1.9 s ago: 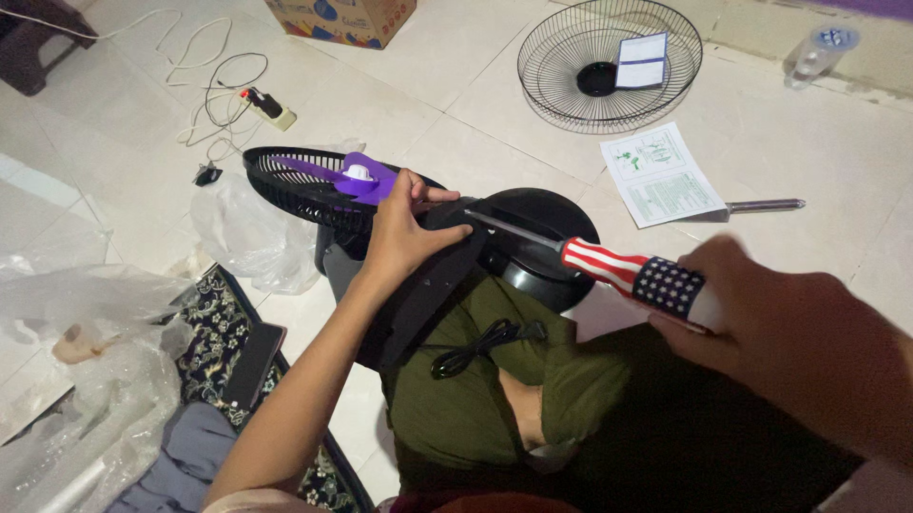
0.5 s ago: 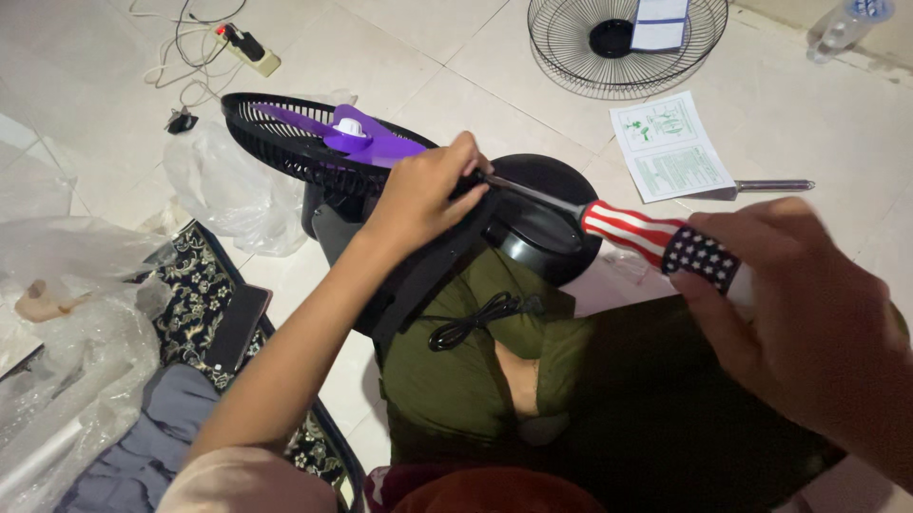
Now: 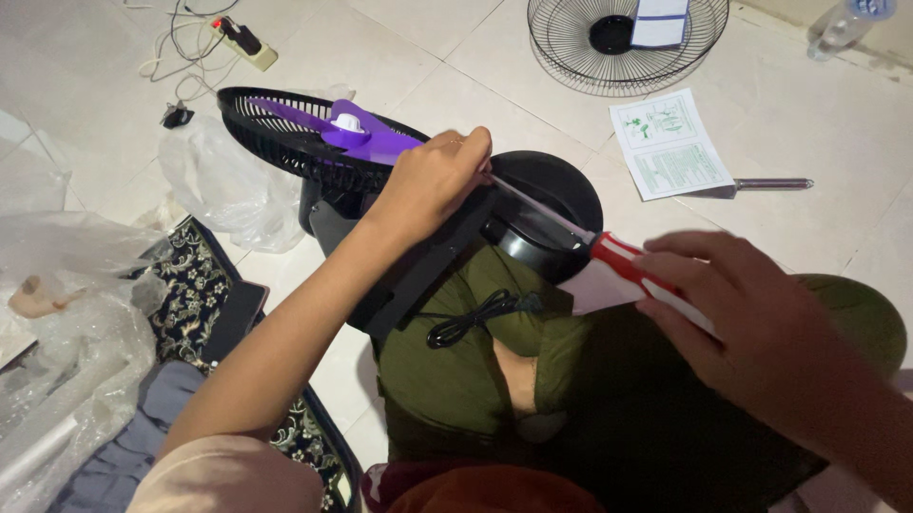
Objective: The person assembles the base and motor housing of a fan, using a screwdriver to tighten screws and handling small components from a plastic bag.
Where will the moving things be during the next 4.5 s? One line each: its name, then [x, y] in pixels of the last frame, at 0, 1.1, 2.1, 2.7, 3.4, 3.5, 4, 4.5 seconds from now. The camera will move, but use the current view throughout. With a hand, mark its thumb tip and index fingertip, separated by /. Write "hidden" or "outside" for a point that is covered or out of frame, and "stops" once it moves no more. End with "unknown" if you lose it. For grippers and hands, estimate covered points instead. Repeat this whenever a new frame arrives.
American flag handle screwdriver: [616, 256] [655, 255] [737, 247] [597, 250] [454, 288] [446, 284] [438, 285] [599, 232]
black fan body with purple blades: [371, 217] [365, 205] [365, 205] [365, 205] [356, 215] [352, 214] [342, 218] [327, 226]
small silver screw: hidden hidden hidden [385, 224] [357, 323] [358, 321] [354, 319] [321, 318]
left hand: [487, 172]/[474, 155] [562, 292]/[552, 283] [471, 357]/[497, 349] [385, 233]/[380, 218] [371, 318]/[350, 326] [371, 318]/[351, 326] [367, 311]/[346, 319] [333, 320]/[319, 320]
right hand: [651, 320]/[653, 267] [577, 295]/[607, 279] [685, 243]/[726, 257] [574, 280]/[589, 266] [398, 307]/[430, 293] [394, 301]/[421, 285] [390, 305]/[412, 294] [568, 246]/[582, 258]

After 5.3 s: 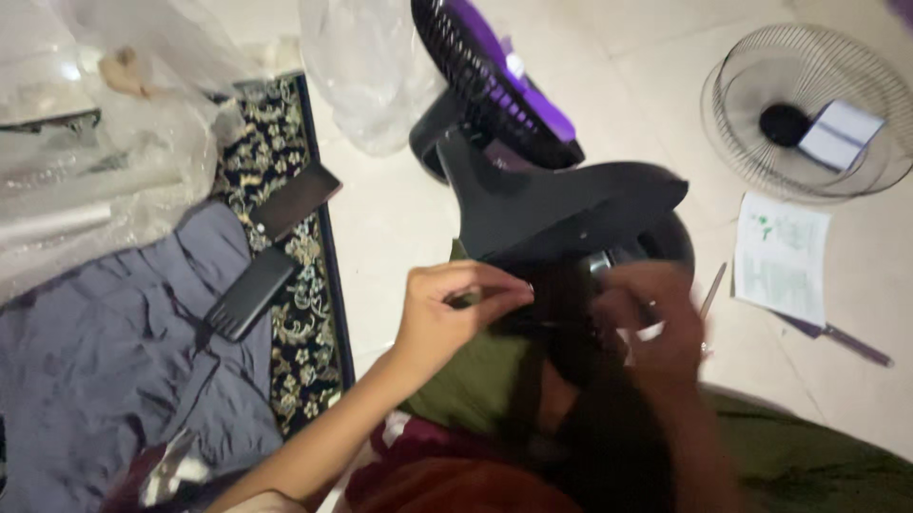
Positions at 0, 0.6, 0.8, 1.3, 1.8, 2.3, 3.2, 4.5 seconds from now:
black fan body with purple blades: [521, 185] [506, 177] [509, 164] [510, 121] [520, 131] [529, 153] [564, 166] [556, 159]
small silver screw: [529, 288] hidden hidden hidden hidden hidden [537, 258] [526, 251]
left hand: [520, 298]/[516, 286] [491, 288]/[469, 193] [508, 252]/[496, 190] [514, 215]/[480, 170] [538, 242]/[534, 176] [529, 248]/[536, 195] [528, 254]/[539, 207] [531, 256]/[542, 207]
right hand: [621, 297]/[630, 284] [620, 204]/[620, 204] [667, 158]/[667, 156] [702, 111]/[698, 112] [636, 198]/[632, 194] [623, 247]/[622, 243] [540, 264]/[548, 256] [535, 249]/[539, 243]

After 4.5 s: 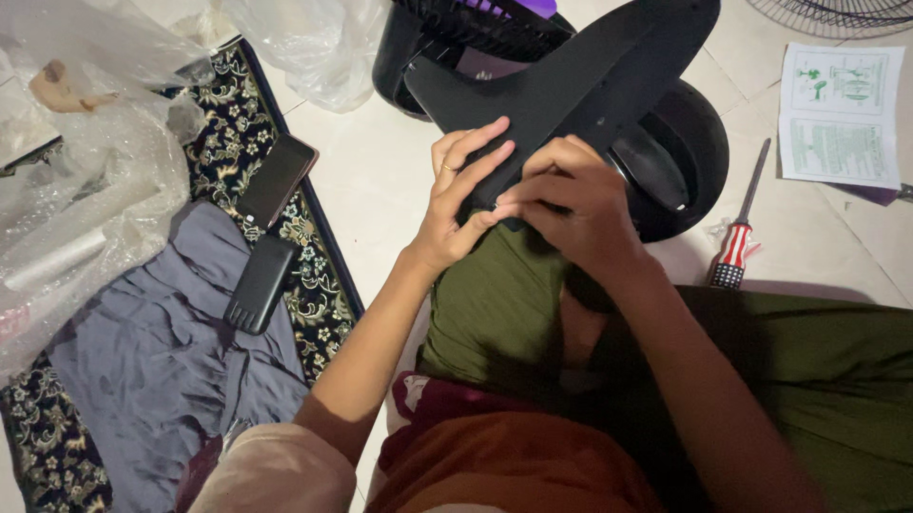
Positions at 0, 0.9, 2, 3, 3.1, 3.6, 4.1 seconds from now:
American flag handle screwdriver: [739, 234] [739, 234] [781, 221] [633, 359] [630, 361] [636, 355] [640, 343]
left hand: [504, 216]/[511, 150] [501, 206]/[499, 190] [490, 206]/[486, 207] [488, 201]/[483, 197] [488, 201]/[483, 197] [487, 201]/[482, 198] [494, 209]/[485, 190]
right hand: [509, 204]/[510, 198] [498, 200]/[538, 206] [759, 250]/[820, 245] [657, 449]/[689, 396] [656, 450]/[686, 398] [663, 443]/[688, 386] [679, 453]/[707, 385]

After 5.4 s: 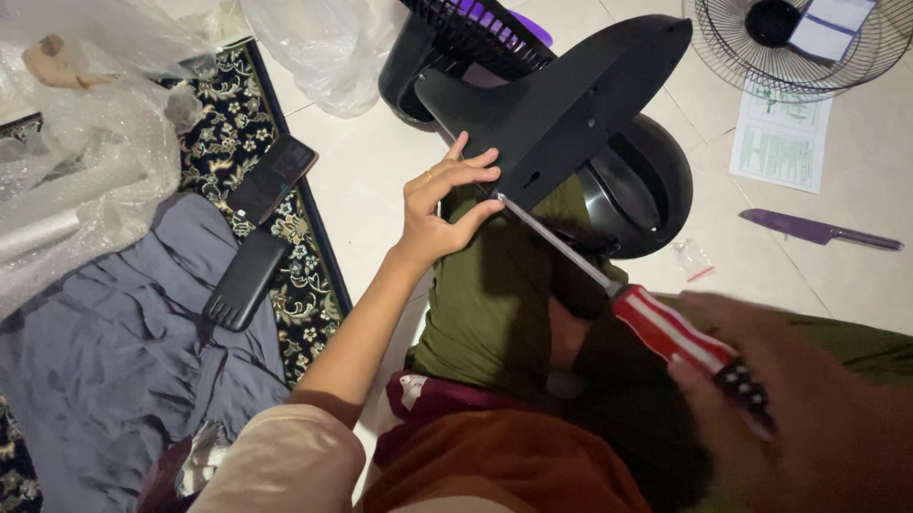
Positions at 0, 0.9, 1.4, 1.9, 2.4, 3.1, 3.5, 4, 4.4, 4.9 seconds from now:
American flag handle screwdriver: [642, 311] [624, 326] [619, 324] [606, 342] [639, 354] [616, 358] [615, 328] [605, 339] [598, 328] [611, 311]
black fan body with purple blades: [514, 97] [499, 92] [499, 92] [499, 92] [499, 92] [499, 92] [499, 92] [528, 98] [531, 90] [526, 85]
small silver screw: [501, 197] [482, 191] [482, 191] [482, 191] [482, 191] [482, 191] [505, 192] [532, 193] [550, 186] [553, 182]
left hand: [500, 200]/[492, 175] [584, 299]/[585, 291] [582, 296]/[591, 286] [656, 332]/[610, 323] [637, 344]/[648, 346] [626, 344]/[631, 331] [587, 319]/[589, 238] [536, 216]/[549, 140] [539, 207]/[552, 140] [488, 221]/[530, 125]
right hand: [688, 369]/[708, 298] [713, 337]/[657, 372] [677, 419]/[715, 381] [639, 460]/[661, 397] [671, 442]/[707, 371] [661, 417]/[650, 397] [644, 420]/[668, 349] [633, 425]/[656, 381] [610, 392]/[626, 369] [661, 356]/[637, 377]

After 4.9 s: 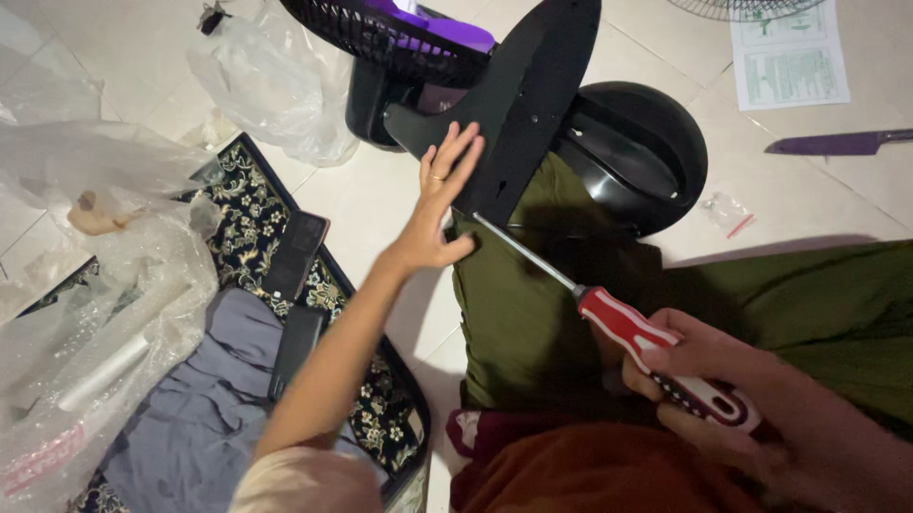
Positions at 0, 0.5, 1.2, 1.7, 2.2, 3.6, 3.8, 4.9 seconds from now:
American flag handle screwdriver: [602, 309] [623, 312] [616, 338] [661, 279] [657, 292] [673, 285] [671, 290] [676, 276]
black fan body with purple blades: [456, 111] [469, 103] [474, 103] [481, 116] [479, 108] [476, 111] [474, 111] [466, 105]
small silver screw: [475, 215] [485, 215] [498, 221] [528, 213] [523, 217] [532, 229] [529, 230] [524, 212]
left hand: [470, 241]/[479, 143] [467, 206]/[489, 86] [475, 215]/[488, 103] [481, 209]/[505, 92] [482, 211]/[511, 89] [486, 209]/[510, 87] [483, 212]/[509, 87] [484, 203]/[501, 79]
right hand: [661, 348]/[645, 373] [655, 351]/[663, 341] [657, 380]/[655, 374] [690, 328]/[699, 284] [692, 350]/[721, 329] [707, 335]/[719, 311] [742, 304]/[733, 312] [734, 332]/[751, 291]

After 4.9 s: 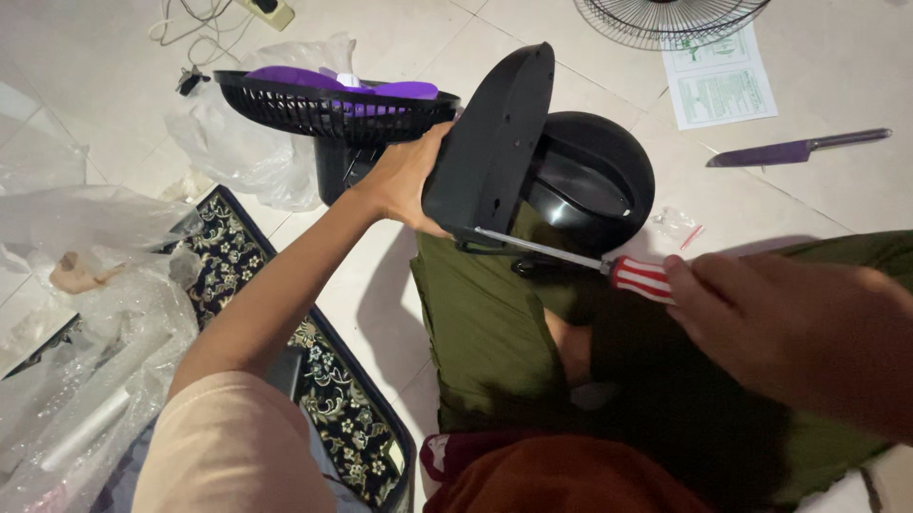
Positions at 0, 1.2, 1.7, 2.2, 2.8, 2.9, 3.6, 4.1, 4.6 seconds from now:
American flag handle screwdriver: [631, 274] [631, 272] [632, 275] [637, 263] [647, 249] [650, 245] [651, 237] stops
black fan body with purple blades: [425, 145] [429, 144] [428, 144] [428, 140] [433, 132] [434, 129] [423, 124] [419, 132] [417, 125]
small silver screw: [476, 229] [478, 233] [478, 232] [483, 222] [485, 218] [488, 213] [484, 205] [475, 215] [475, 210]
left hand: [455, 231]/[455, 119] [455, 232]/[454, 122] [456, 230]/[454, 121] [456, 228]/[455, 117] [459, 222]/[459, 106] [458, 222]/[456, 108] [455, 214]/[457, 96] [455, 220]/[449, 102] [452, 218]/[447, 98]
right hand: [688, 317]/[696, 278] [679, 260]/[685, 300] [682, 311]/[687, 265] [684, 326]/[676, 264] [683, 256]/[693, 267] [675, 265]/[685, 230] [694, 279]/[691, 256] [686, 277]/[674, 249] [676, 264]/[687, 218]

